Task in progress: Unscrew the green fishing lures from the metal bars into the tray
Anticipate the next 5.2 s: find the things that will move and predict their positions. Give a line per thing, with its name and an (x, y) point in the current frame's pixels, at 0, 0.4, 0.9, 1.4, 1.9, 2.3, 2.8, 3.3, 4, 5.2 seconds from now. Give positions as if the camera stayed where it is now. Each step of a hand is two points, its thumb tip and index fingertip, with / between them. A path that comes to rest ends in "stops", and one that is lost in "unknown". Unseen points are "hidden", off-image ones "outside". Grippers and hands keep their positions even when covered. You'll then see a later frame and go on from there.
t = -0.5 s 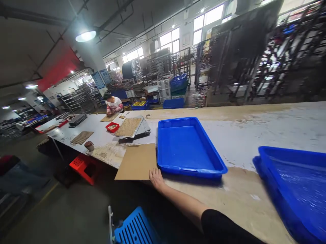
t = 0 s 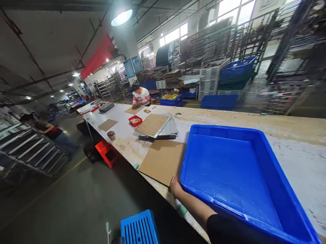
brown cardboard sheet: (163, 161) (182, 144) stops
metal bar with green lures: hidden hidden (137, 196) (175, 176) (213, 146) (232, 146) (245, 142) (239, 138) (245, 147) (250, 145)
metal T-handle socket wrench: hidden hidden (151, 227) (211, 222) (269, 176) (276, 166) (292, 158) (282, 150) (312, 164) (295, 172)
green fishing lure with orange belly: hidden hidden (143, 159) (194, 141) (254, 135) (277, 140) (276, 136) (276, 131) (284, 144) (280, 145)
green fishing lure: hidden hidden (148, 177) (195, 160) (234, 143) hidden hidden hidden hidden hidden
right hand: (165, 187)/(165, 183) (153, 220)/(152, 213) (159, 233)/(159, 221) (216, 219)/(199, 205) (274, 168)/(260, 169) (286, 159)/(264, 156) (293, 158)/(285, 149) (276, 146)/(266, 143) (308, 157)/(291, 152) (298, 164)/(287, 163)

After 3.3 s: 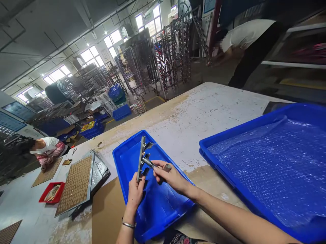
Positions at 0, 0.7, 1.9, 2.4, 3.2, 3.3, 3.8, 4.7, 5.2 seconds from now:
metal bar with green lures: (140, 163) (147, 169) (148, 164) (149, 164) (147, 168) (152, 166) (149, 166) (144, 172) (147, 181)
metal T-handle socket wrench: (157, 166) (169, 168) (170, 173) (169, 173) (167, 184) (168, 181) (164, 181) (163, 189) (164, 188)
green fishing lure with orange belly: (149, 146) (156, 152) (156, 153) (157, 153) (157, 154) (160, 157) (157, 156) (147, 149) (154, 153)
green fishing lure: hidden hidden hidden hidden hidden hidden hidden (148, 159) (155, 166)
left hand: (144, 176)/(143, 181) (148, 183)/(148, 187) (152, 178)/(150, 184) (152, 178)/(152, 183) (154, 179)/(154, 183) (155, 179)/(155, 183) (153, 178)/(153, 182) (144, 176)/(149, 174) (146, 174)/(151, 174)
right hand: (153, 167)/(150, 164) (165, 166)/(160, 164) (167, 166)/(165, 169) (164, 174)/(163, 171) (164, 175)/(164, 181) (167, 182)/(162, 177) (163, 174)/(162, 177) (163, 182)/(159, 186) (162, 191)/(156, 187)

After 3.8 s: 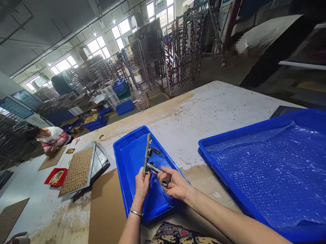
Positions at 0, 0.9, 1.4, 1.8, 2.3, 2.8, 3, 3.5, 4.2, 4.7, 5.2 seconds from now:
metal bar with green lures: (146, 159) (141, 165) (143, 173) (141, 172) (142, 171) (136, 168) (138, 170) (137, 166) (138, 158) (136, 166) (129, 163)
metal T-handle socket wrench: (159, 174) (158, 182) (158, 180) (158, 184) (157, 183) (160, 196) (159, 196) (160, 197) (166, 202) (157, 194) (164, 207)
green fishing lure with orange belly: (155, 151) (146, 144) (152, 148) (147, 147) (147, 148) (139, 145) (141, 146) (142, 145) (141, 147) (141, 147) (131, 143)
green fishing lure: hidden (146, 153) (152, 160) (147, 157) (147, 158) (141, 155) (142, 156) (143, 155) (143, 159) (142, 158) (134, 153)
left hand: (149, 171)/(149, 174) (141, 168)/(145, 166) (143, 166)/(148, 167) (141, 167)/(145, 167) (141, 168)/(145, 168) (135, 169)/(140, 167) (137, 166)/(142, 166) (135, 166)/(141, 165) (137, 169)/(145, 166) (135, 168)/(142, 166) (127, 165)/(134, 163)
right hand: (159, 167)/(157, 170) (158, 175)/(154, 178) (156, 182)/(151, 179) (158, 179)/(159, 184) (157, 183)/(153, 179) (159, 189)/(159, 194) (157, 197)/(155, 194) (161, 192)/(160, 195) (166, 198)/(163, 198) (156, 195)/(155, 197) (162, 201)/(164, 208)

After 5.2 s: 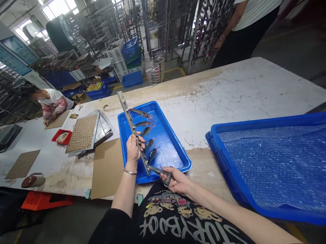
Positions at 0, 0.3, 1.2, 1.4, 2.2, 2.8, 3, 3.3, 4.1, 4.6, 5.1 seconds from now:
metal bar with green lures: (134, 134) (137, 135) (132, 131) (131, 130) (142, 128) (145, 121) (143, 123) (139, 124) (138, 138) (146, 137) (148, 138)
metal T-handle socket wrench: (162, 174) (161, 174) (160, 172) (161, 171) (183, 182) (207, 178) stops
green fishing lure with orange belly: (140, 113) (142, 115) (136, 110) (135, 109) (149, 110) (149, 108) (146, 108) (142, 109) (161, 139) (165, 139) (167, 141)
green fishing lure: (142, 124) (144, 125) (139, 122) (138, 121) (147, 122) hidden hidden hidden (151, 142) (158, 141) (157, 138)
left hand: (133, 134)/(139, 134) (136, 132)/(141, 133) (131, 134)/(137, 133) (132, 134)/(137, 133) (145, 123)/(147, 126) (150, 117)/(150, 120) (148, 118)/(147, 121) (143, 119)/(142, 123) (136, 148)/(138, 147) (145, 143)/(145, 146) (151, 144)/(146, 148)
right hand: (160, 169)/(161, 175) (158, 177)/(155, 174) (162, 167)/(159, 168) (162, 166)/(160, 168) (182, 181)/(175, 177) (158, 223)/(142, 174) (128, 221)/(112, 198) outside/(104, 225) (177, 146)/(171, 145) (170, 154)/(169, 154) (173, 154)/(175, 157)

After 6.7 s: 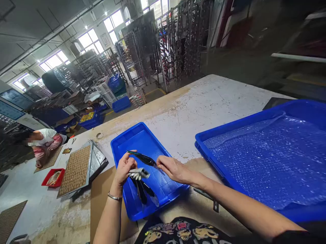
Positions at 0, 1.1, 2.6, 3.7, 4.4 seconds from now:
metal bar with green lures: (137, 174) (132, 159) (127, 146) (118, 142) (117, 143)
green fishing lure with orange belly: (144, 159) (141, 161) (136, 145) (129, 143) (127, 144)
green fishing lure: hidden hidden (144, 163) (144, 164) (156, 160)
left hand: (133, 157)/(135, 152) (133, 152)/(134, 155) (127, 139)/(128, 150) (118, 137)/(121, 145) (118, 139)/(120, 145)
right hand: (160, 165)/(160, 169) (151, 167)/(153, 169) (154, 177)/(154, 178) (155, 168)/(156, 168) (158, 164)/(159, 166)

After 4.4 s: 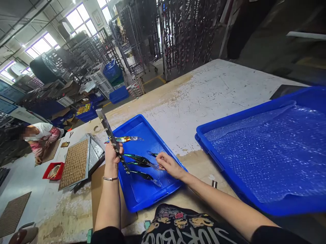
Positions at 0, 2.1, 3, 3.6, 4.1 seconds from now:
metal bar with green lures: (113, 140) (102, 142) (91, 150) (114, 151) (124, 143)
green fishing lure with orange belly: (124, 140) (115, 139) (102, 144) (125, 150) (146, 155)
left hand: (114, 135)/(116, 141) (104, 140)/(106, 144) (92, 144)/(95, 151) (117, 146)/(119, 149) (122, 140)/(125, 142)
right hand: (157, 159)/(158, 161) (159, 186)/(157, 185) (157, 170)/(158, 170) (146, 143)/(142, 145) (142, 165)/(144, 161)

